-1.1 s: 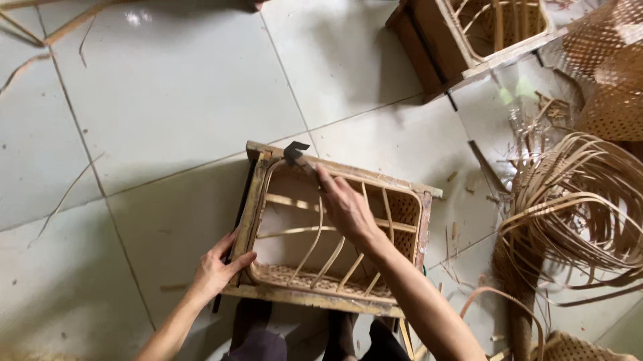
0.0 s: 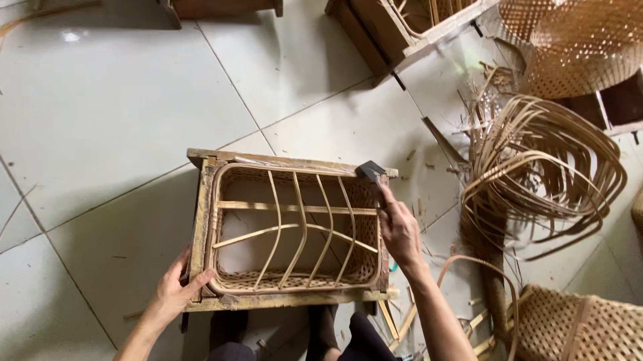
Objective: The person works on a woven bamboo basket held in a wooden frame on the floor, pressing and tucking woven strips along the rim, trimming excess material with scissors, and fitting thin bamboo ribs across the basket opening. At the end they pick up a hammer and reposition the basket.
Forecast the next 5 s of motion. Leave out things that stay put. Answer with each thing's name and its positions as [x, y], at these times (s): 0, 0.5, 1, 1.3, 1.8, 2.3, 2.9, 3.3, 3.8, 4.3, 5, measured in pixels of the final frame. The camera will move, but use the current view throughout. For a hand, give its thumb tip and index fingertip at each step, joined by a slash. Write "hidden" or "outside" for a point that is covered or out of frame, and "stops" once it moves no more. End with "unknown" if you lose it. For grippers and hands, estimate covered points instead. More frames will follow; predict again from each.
hammer with wooden handle: [379, 190] [396, 225] [399, 287] [379, 315] [316, 309] [254, 293] [429, 238] [396, 264] [393, 242] stops
left hand: [211, 270]/[196, 244] [207, 278]/[190, 252] [203, 279]/[188, 252] [204, 278]/[190, 253] [207, 271]/[193, 250] [180, 252]/[195, 246] [362, 283]/[379, 270] [236, 202]/[197, 168] [222, 210]/[197, 186] [228, 213]/[202, 185] [227, 214]/[201, 188]
right hand: [381, 212]/[387, 185] [397, 248]/[406, 224] [398, 314]/[408, 293] [384, 338]/[383, 315] [338, 328]/[324, 304] [286, 305]/[259, 282] [416, 256]/[429, 240] [386, 282]/[405, 267] [349, 208]/[340, 200] [217, 211]/[232, 212] [221, 209]/[237, 207]

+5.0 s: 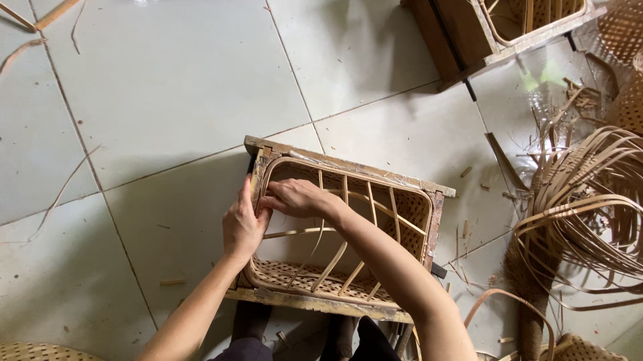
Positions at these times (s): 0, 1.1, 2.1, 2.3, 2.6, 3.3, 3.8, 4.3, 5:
hammer with wooden handle: [438, 272] hidden [414, 288] [417, 289] [414, 262] [398, 253] [395, 314] [430, 280] [521, 71]
woven bamboo basket in wooden frame: [342, 234] [332, 235] [263, 174] [269, 182] [269, 182] [269, 182] [251, 181] [199, 123] [165, 103]
left hand: [267, 207]/[245, 176] [337, 255]/[345, 238] [357, 268]/[360, 268] [320, 183]/[327, 180] [227, 142]/[231, 129] [253, 146]/[259, 129] [343, 291]/[342, 268] [263, 223]/[256, 203] [179, 195]/[186, 169]
right hand: [262, 201]/[277, 200] [413, 202]/[401, 190] [401, 308]/[415, 304] [401, 310]/[415, 307] [397, 296]/[397, 289] [383, 290]/[387, 278] [379, 330]/[387, 319] [420, 317]/[435, 302] [480, 107]/[477, 115]

